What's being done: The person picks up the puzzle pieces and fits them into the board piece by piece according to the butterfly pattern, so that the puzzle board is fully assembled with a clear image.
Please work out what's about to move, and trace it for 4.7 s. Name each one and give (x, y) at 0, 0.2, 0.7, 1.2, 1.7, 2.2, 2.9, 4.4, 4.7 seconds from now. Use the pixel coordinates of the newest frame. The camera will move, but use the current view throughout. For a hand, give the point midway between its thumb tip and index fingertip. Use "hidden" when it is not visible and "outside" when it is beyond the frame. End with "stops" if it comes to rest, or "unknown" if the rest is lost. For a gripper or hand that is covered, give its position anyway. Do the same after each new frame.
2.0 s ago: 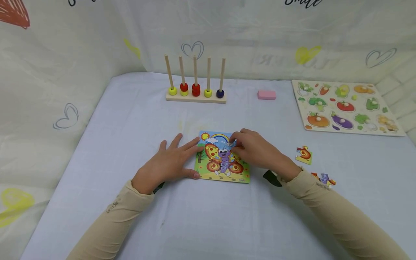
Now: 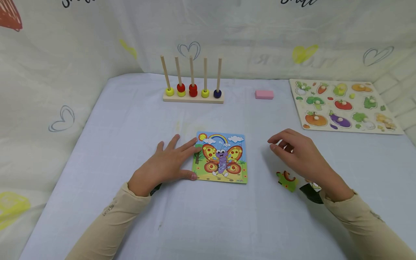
right hand: (275, 146) (281, 148) (291, 150) (299, 154) (307, 157) (307, 166) (300, 178) (291, 184) (294, 185)

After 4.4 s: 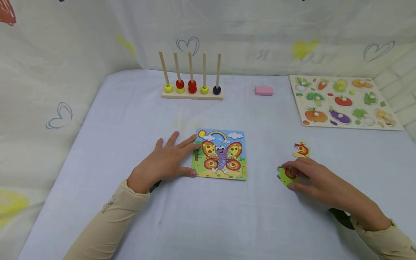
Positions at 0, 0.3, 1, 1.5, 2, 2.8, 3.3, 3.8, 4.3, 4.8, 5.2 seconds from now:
green corner puzzle piece: (287, 176) (289, 176) (286, 177) (266, 169) (250, 163) (220, 163) (209, 164) (205, 165) stops
right hand: (291, 180) (294, 181) (294, 174) (278, 168) (259, 161) (229, 159) (217, 160) (211, 160) (210, 162) (211, 163) (216, 167)

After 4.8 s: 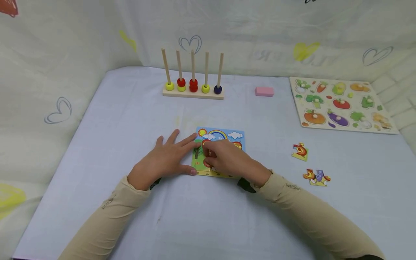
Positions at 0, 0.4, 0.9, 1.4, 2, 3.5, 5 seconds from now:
right hand: (211, 161) (216, 166) (216, 167) (252, 155) (295, 152) (314, 158) (320, 178)

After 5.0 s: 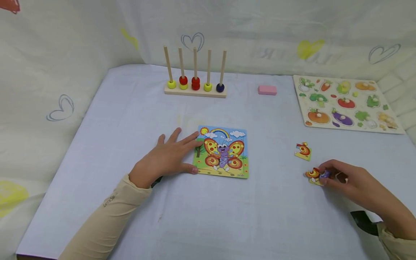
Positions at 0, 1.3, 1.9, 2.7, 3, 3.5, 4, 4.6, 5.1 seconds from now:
purple butterfly body puzzle piece: (318, 176) (280, 168) (260, 168) (236, 163) (228, 163) (222, 162) stops
right hand: (323, 178) (289, 167) (275, 167) (249, 162) (242, 162) (234, 161) (230, 161) (238, 159) (270, 151)

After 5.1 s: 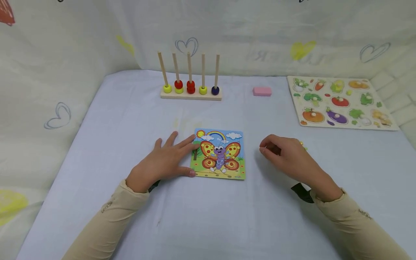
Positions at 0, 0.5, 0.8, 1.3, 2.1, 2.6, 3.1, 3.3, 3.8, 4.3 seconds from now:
orange wing corner puzzle piece: (303, 147) (303, 147) (303, 147) (303, 147) (300, 149) (290, 151) (269, 156) (260, 159) (243, 161) hidden
right hand: (265, 152) (292, 147) (302, 148) (305, 148) (304, 150) (298, 147) (276, 150) (266, 153) (250, 155) unknown

